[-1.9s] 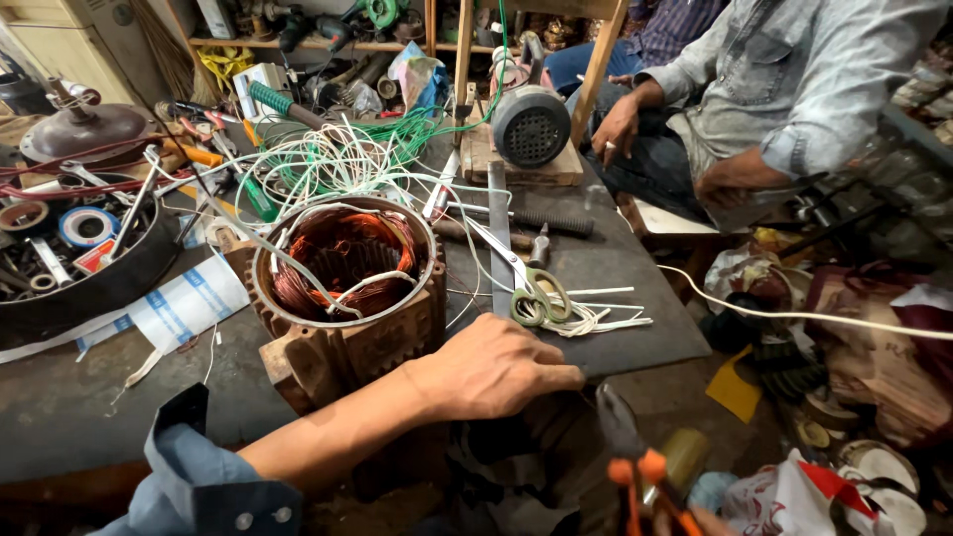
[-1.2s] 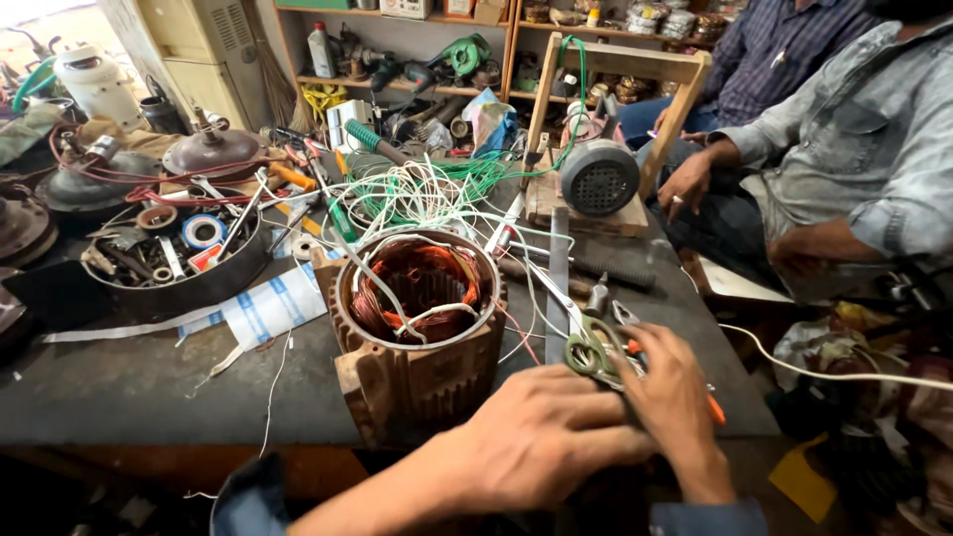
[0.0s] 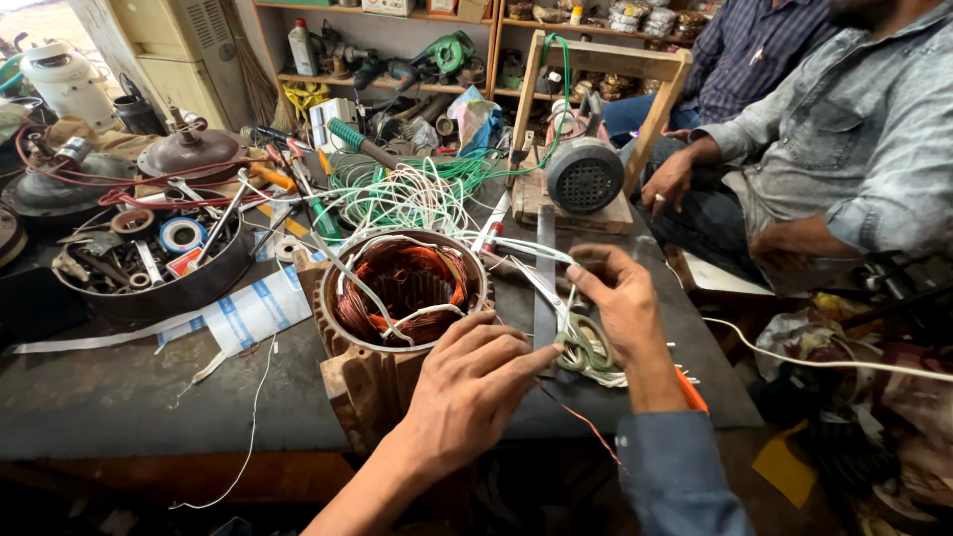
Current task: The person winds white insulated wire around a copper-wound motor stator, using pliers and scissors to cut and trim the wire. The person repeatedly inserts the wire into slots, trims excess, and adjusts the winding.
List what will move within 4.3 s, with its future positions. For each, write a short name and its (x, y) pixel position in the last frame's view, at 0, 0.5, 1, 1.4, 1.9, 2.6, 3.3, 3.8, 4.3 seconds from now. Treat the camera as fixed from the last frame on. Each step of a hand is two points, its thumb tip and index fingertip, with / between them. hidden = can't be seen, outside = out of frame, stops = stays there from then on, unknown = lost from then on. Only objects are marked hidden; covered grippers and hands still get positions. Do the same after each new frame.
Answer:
long white insulating sleeve: (548, 253) (616, 252) (590, 283) (545, 258) (520, 243) (529, 245) (531, 233) (529, 225) (538, 202)
thin copper lead wire: (584, 421) hidden hidden hidden hidden hidden hidden (595, 202) (603, 199)
left hand: (528, 380)/(557, 345) (512, 301)/(528, 265) (480, 235)/(475, 212) (478, 230)/(475, 205) (494, 242)/(490, 208) (493, 241)/(489, 210) (501, 259)/(500, 242) (495, 269)/(512, 262) (497, 272)/(513, 264)
right hand: (575, 275)/(574, 261) (654, 258)/(648, 244) (628, 259)/(627, 244) (578, 266)/(567, 245) (563, 265)/(544, 244) (534, 287)/(515, 264) (531, 281)/(517, 264) (539, 261)/(548, 247) (562, 232)/(560, 215)

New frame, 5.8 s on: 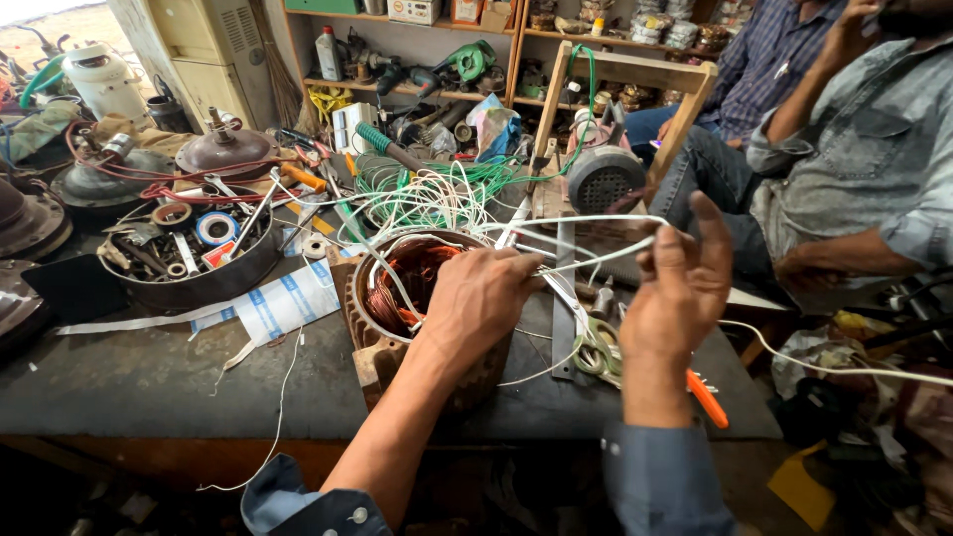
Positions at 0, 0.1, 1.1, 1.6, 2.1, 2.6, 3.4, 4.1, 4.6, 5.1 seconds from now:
green-handled scissors: (591, 341) (591, 341) (591, 341) (617, 363) (666, 460) (635, 436) (638, 437) (602, 330) (648, 382) (648, 382)
long white insulating sleeve: (618, 219) (619, 217) (599, 256) (595, 260) (597, 263) (598, 261) (591, 262) (605, 244) stops
short white sleeve piece: hidden hidden hidden hidden hidden hidden hidden (592, 409) (679, 423) (789, 424)
left hand: (538, 278)/(539, 264) (543, 279)/(541, 250) (589, 362)/(565, 294) (583, 357)/(555, 301) (581, 358)/(553, 294) (580, 356)/(546, 286) (574, 358)/(540, 284) (634, 364)/(631, 290) (627, 337)/(561, 252) (644, 357)/(661, 331)
right hand: (662, 230)/(697, 197) (675, 247)/(707, 217) (613, 341)/(620, 314) (627, 370)/(635, 313) (657, 514)/(656, 452) (629, 465)/(617, 418) (646, 463)/(613, 437) (617, 383)/(620, 362) (598, 442)/(585, 432) (675, 414)/(684, 395)

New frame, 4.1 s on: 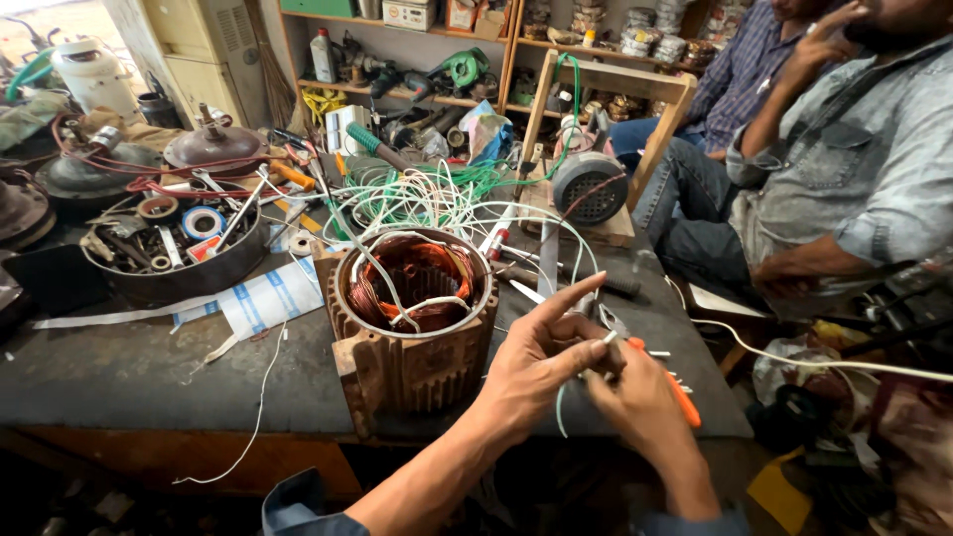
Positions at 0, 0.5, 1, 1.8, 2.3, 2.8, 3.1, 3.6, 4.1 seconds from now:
green-handled scissors: (573, 319) (602, 360) stops
short white sleeve piece: (563, 396) (646, 411) (745, 408) (856, 451) (850, 447) (758, 447) (776, 452) stops
left hand: (600, 349)/(600, 280) (589, 317)/(524, 232) (610, 343)/(626, 318) (610, 357)/(633, 331) (613, 357)/(632, 333) (611, 360)/(632, 337) (599, 363)/(630, 331) (598, 365)/(635, 342) (610, 373)/(630, 351)
right hand: (590, 374)/(593, 354) (570, 429)/(557, 420) (641, 400)/(650, 383) (721, 396)/(768, 387) (709, 391)/(749, 378) (673, 379)/(689, 371) (669, 376)/(683, 363) (658, 364)/(661, 348) (639, 377)/(648, 361)

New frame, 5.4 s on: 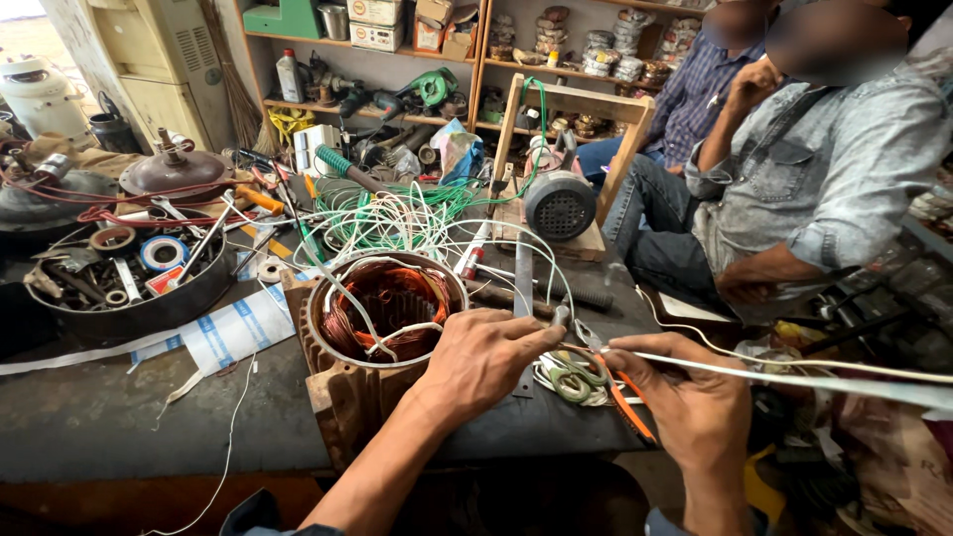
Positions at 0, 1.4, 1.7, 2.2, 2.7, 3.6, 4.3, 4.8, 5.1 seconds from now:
short white sleeve piece: (759, 377) (574, 309) (578, 336) (546, 286) (539, 286) (551, 316) (501, 324) (403, 336) (372, 368)
left hand: (534, 350)/(559, 327) (469, 323)/(476, 242) (452, 325)/(469, 237) (443, 317)/(448, 228) (446, 318)/(442, 232) (514, 328)/(545, 244) (495, 338)/(502, 311) (401, 374)/(392, 348) (370, 386)/(340, 402)
right hand: (613, 356)/(617, 341) (479, 312)/(479, 299) (482, 321)/(480, 306) (464, 297)/(461, 285) (461, 301)/(463, 286) (570, 312)/(564, 258) (506, 321)/(504, 304) (418, 364)/(405, 342) (405, 390)/(383, 367)

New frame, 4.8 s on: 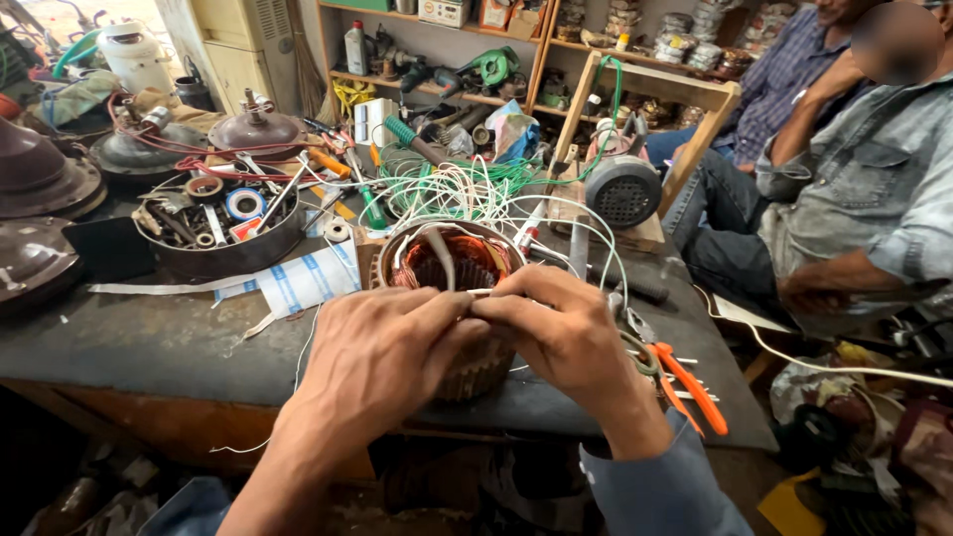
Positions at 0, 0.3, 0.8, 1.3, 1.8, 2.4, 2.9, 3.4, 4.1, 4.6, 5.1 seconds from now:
short white sleeve piece: (479, 293) (443, 324) (518, 285) (506, 288) (487, 309) (492, 307) (497, 306) (480, 313) (469, 341) (470, 347) (456, 357)
thin copper lead wire: hidden hidden hidden hidden hidden hidden hidden hidden (473, 377) (475, 387) (455, 392)
left hand: (476, 328)/(468, 304) (440, 340)/(409, 352) (440, 351)/(407, 382) (466, 384)/(442, 396) (482, 410)/(456, 420) (477, 364)/(498, 379) (463, 354)/(499, 377) (466, 379)/(507, 399) (492, 396)/(539, 418) (490, 417)/(530, 446) (470, 446)/(501, 495)
right hand: (490, 322)/(481, 299) (473, 347)/(456, 322) (475, 347)/(458, 332) (524, 300)/(503, 289) (516, 298)/(493, 298) (502, 309)/(480, 314) (521, 300)/(505, 285) (501, 316)/(487, 303) (505, 312)/(494, 299) (531, 297)/(514, 288) (513, 305)/(497, 297)

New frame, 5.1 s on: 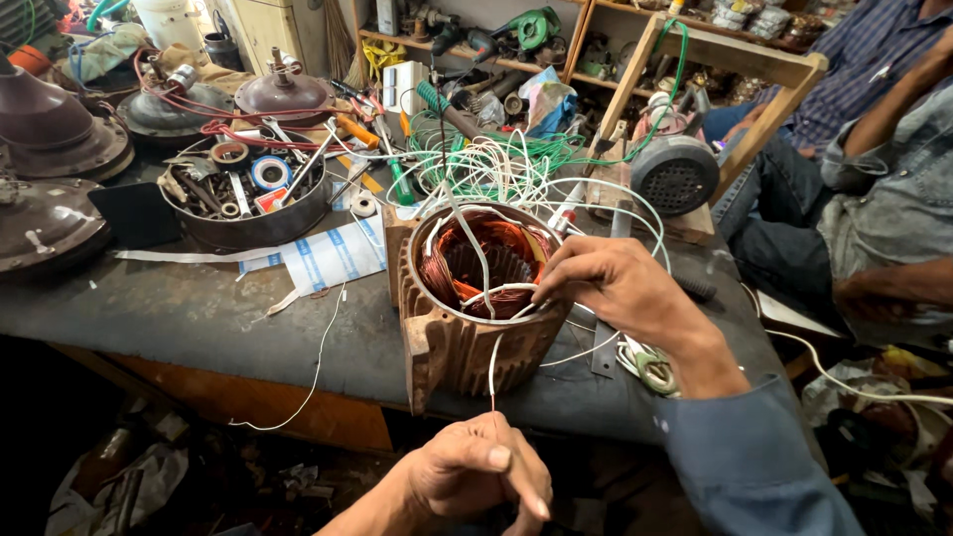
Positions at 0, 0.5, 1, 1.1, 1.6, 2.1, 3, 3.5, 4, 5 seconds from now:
short white sleeve piece: (493, 365) (515, 368) stops
thin copper lead wire: (493, 409) (524, 417) (551, 423) (557, 443) stops
white-sleeved stator lead wire: (476, 247) (476, 247) (476, 247) (476, 247) (476, 247) (481, 222) (486, 233) (484, 252) (474, 260) (479, 272)
left hand: (500, 458)/(531, 513) (591, 469)/(599, 514) (595, 461)/(596, 498) (568, 498)/(544, 506) (502, 309)/(457, 218) (493, 273)/(450, 160) (464, 251)/(481, 198) (476, 257)/(486, 229) (482, 262)/(502, 233) (487, 277)/(516, 210)
right hand: (554, 302)/(536, 293) (546, 301)/(536, 277) (538, 273)/(524, 245) (530, 244)/(512, 214) (484, 195)/(478, 178) (520, 144)/(485, 112) (519, 262)/(514, 237) (500, 284)/(499, 262) (498, 297)/(502, 277) (530, 336)/(536, 310)

